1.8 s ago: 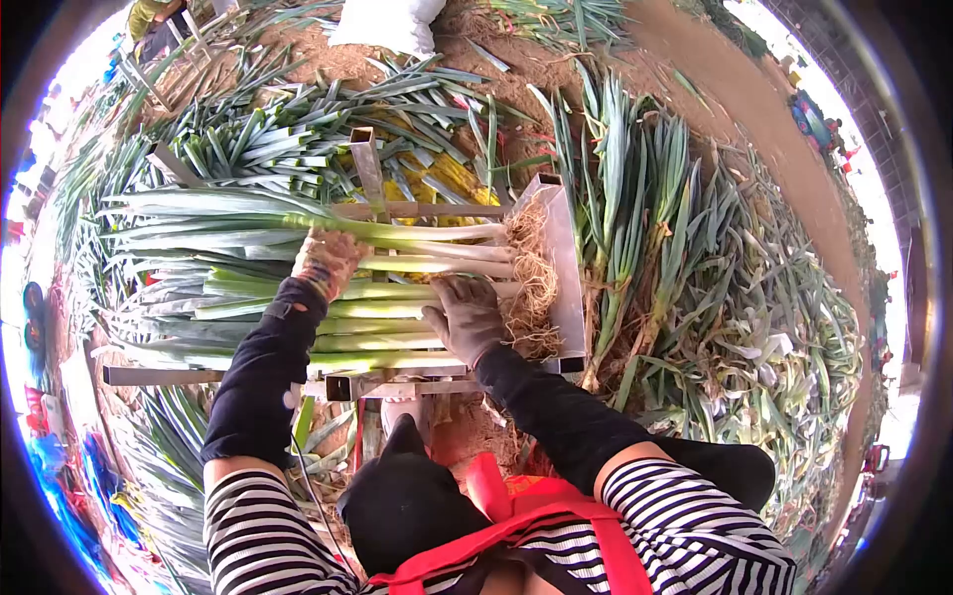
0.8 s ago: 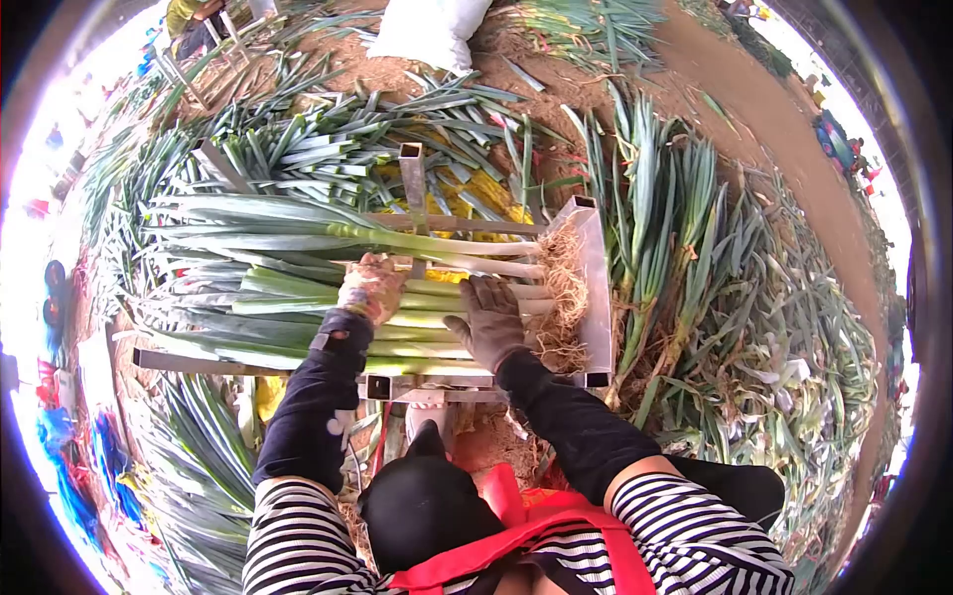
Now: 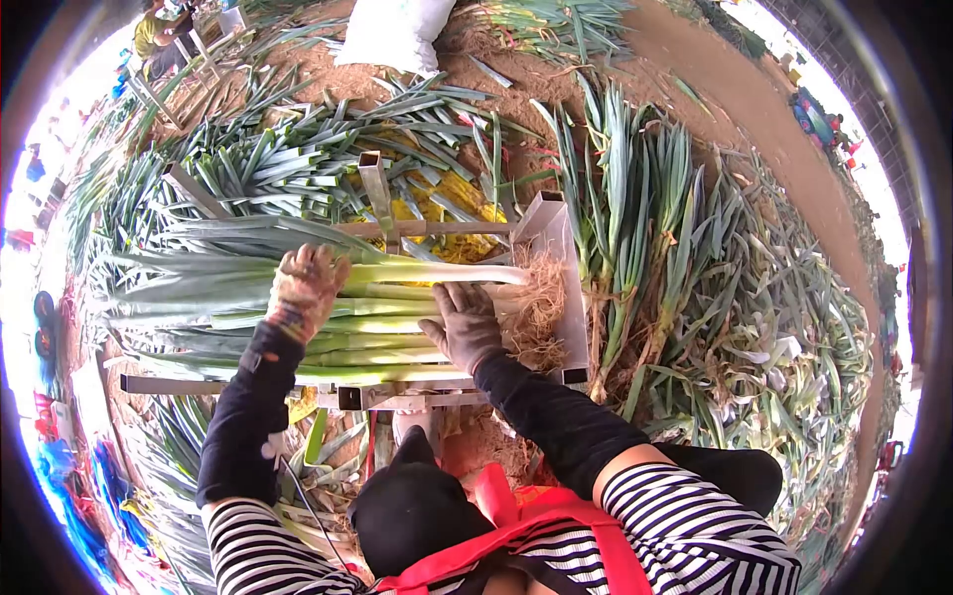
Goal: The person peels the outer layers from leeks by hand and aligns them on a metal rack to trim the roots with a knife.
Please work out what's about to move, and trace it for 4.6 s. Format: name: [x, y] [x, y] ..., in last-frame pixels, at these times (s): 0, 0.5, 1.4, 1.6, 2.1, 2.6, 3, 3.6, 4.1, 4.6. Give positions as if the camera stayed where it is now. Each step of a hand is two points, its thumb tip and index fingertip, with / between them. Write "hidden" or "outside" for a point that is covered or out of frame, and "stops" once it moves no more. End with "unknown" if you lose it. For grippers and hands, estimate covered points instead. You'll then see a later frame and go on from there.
leek with curved white stalk: [337, 272] [319, 310] [337, 328] [337, 328] [337, 328] [315, 323] [323, 242] [364, 255] [365, 261] [334, 251]
slender leek with dark leaves: [339, 260] [339, 260] [356, 265] [355, 272] [345, 270] [328, 270] hidden hidden hidden hidden
left hand: [337, 284]/[342, 262] [328, 301]/[319, 293] [378, 269]/[381, 259] [382, 280]/[394, 265] [371, 270]/[371, 260] [322, 329]/[322, 306] [295, 240]/[322, 220] [383, 260]/[383, 242] [388, 267]/[394, 248] [354, 231]/[366, 227]
right hand: [424, 324]/[440, 287] [427, 324]/[440, 288] [432, 329]/[441, 286] [432, 330]/[440, 287] [423, 307]/[444, 271] [425, 306]/[444, 271] [424, 306]/[444, 272] [427, 306]/[451, 270] [428, 304]/[449, 272] [418, 284]/[429, 255]

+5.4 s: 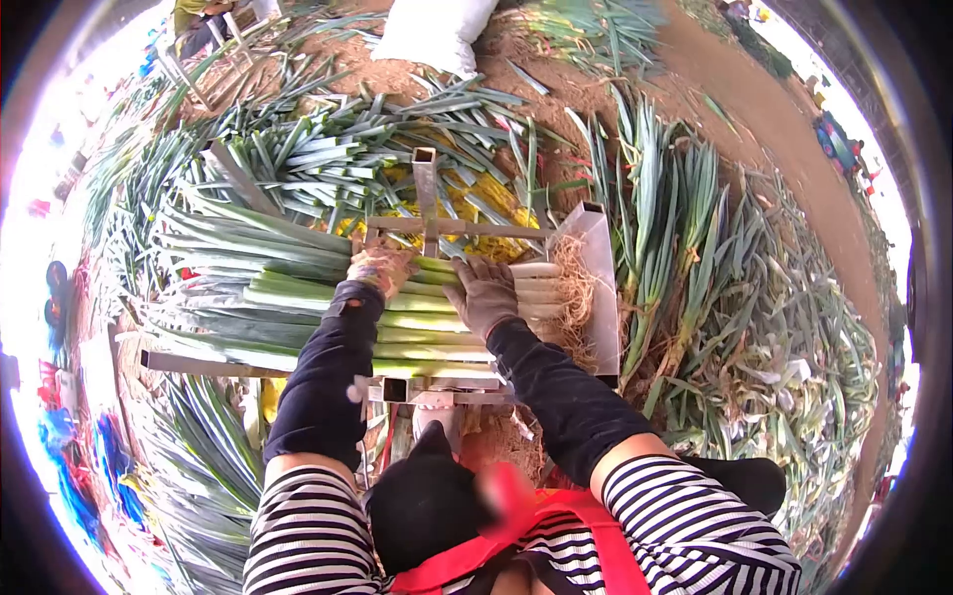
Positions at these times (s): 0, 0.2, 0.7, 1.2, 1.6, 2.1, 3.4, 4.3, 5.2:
thick leek with straight white stalk: hidden hidden [274, 526] [274, 526] [280, 522] [164, 472] [377, 227] [382, 225] [367, 214]
left hand: [415, 269]/[417, 248] [408, 265]/[405, 256] [420, 292]/[417, 280] [264, 535]/[262, 533] [287, 510]/[293, 513] [161, 453]/[169, 443] [412, 226]/[420, 230] [400, 244]/[397, 218] [379, 232]/[382, 202]
right hand: [446, 287]/[458, 255] [444, 285]/[451, 260] [454, 278]/[460, 257] [433, 281]/[435, 252] [433, 281]/[436, 252] [437, 283]/[447, 253] [433, 286]/[444, 251] [435, 286]/[448, 252] [441, 278]/[461, 254]

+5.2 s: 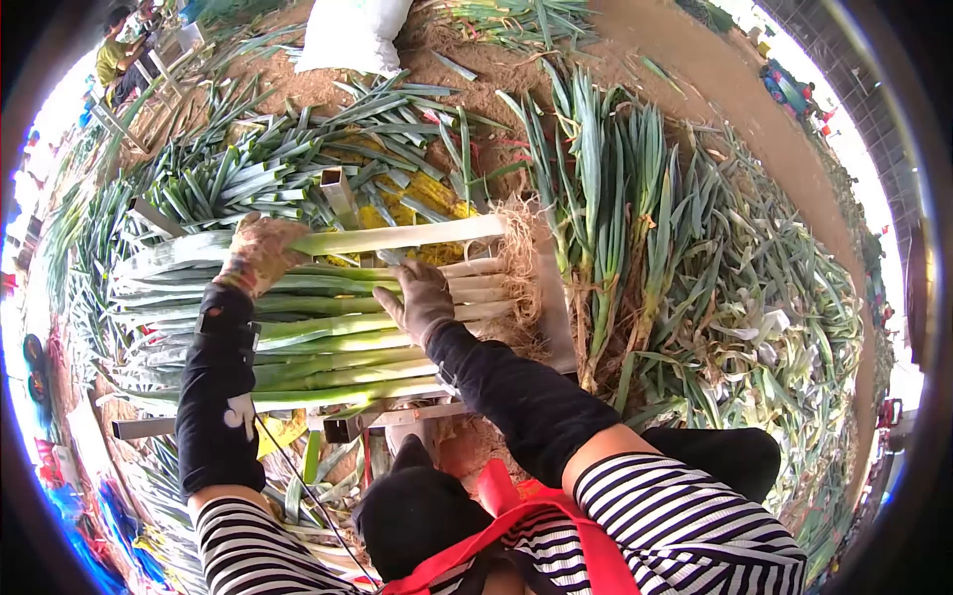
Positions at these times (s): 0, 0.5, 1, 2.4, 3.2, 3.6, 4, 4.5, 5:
thick leek with straight white stalk: [290, 245] [275, 245] [297, 247] [322, 255] [333, 263] [323, 259] [338, 258] stops
left hand: [306, 261]/[305, 229] [284, 267]/[286, 232] [315, 261]/[311, 234] [342, 267]/[345, 244] [356, 272]/[354, 252] [346, 278]/[341, 241] [373, 373]/[369, 326] [385, 372]/[377, 327] [361, 381]/[341, 345]
right hand: [377, 296]/[395, 267] [487, 245]/[474, 262] [648, 235]/[668, 217] [328, 306]/[346, 277] [392, 274]/[397, 249] [412, 274]/[413, 242] [490, 307]/[495, 299] [786, 456]/[741, 421] [557, 299]/[556, 300]

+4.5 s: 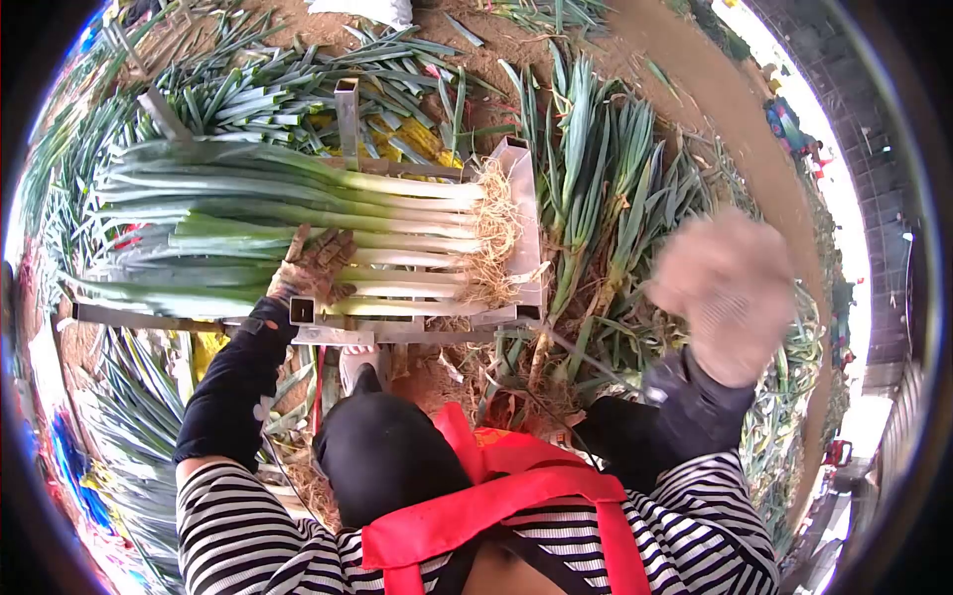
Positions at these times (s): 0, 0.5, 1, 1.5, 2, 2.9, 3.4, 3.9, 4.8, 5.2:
left hand: [351, 289]/[352, 243] [327, 293]/[315, 252] [327, 289]/[321, 249] [325, 288]/[319, 248] [325, 289]/[320, 246] [327, 285]/[320, 246] [325, 284]/[320, 245] [327, 284]/[321, 245] [315, 377]/[298, 349] [280, 515]/[274, 511]
right hand: [758, 298]/[709, 263] [527, 246]/[526, 250] [492, 254]/[496, 252] [501, 286]/[503, 281] [502, 307]/[504, 299] [501, 303]/[504, 291] [496, 304]/[499, 290] [499, 295]/[503, 280] [521, 375]/[515, 352] [502, 386]/[505, 375]

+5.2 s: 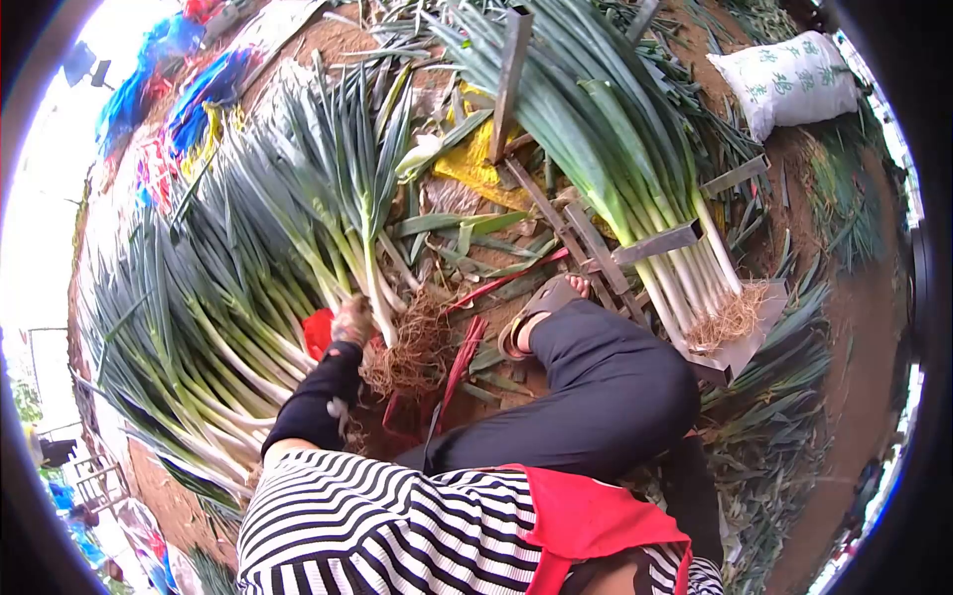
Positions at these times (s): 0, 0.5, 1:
leek with fanned pale leaves: [369, 253] [397, 231] [526, 166]
left hand: [369, 306]/[366, 299] [426, 267]/[422, 269] [633, 229]/[618, 221]
right hand: [638, 410]/[641, 406] [668, 377]/[672, 372] [679, 307]/[692, 259]

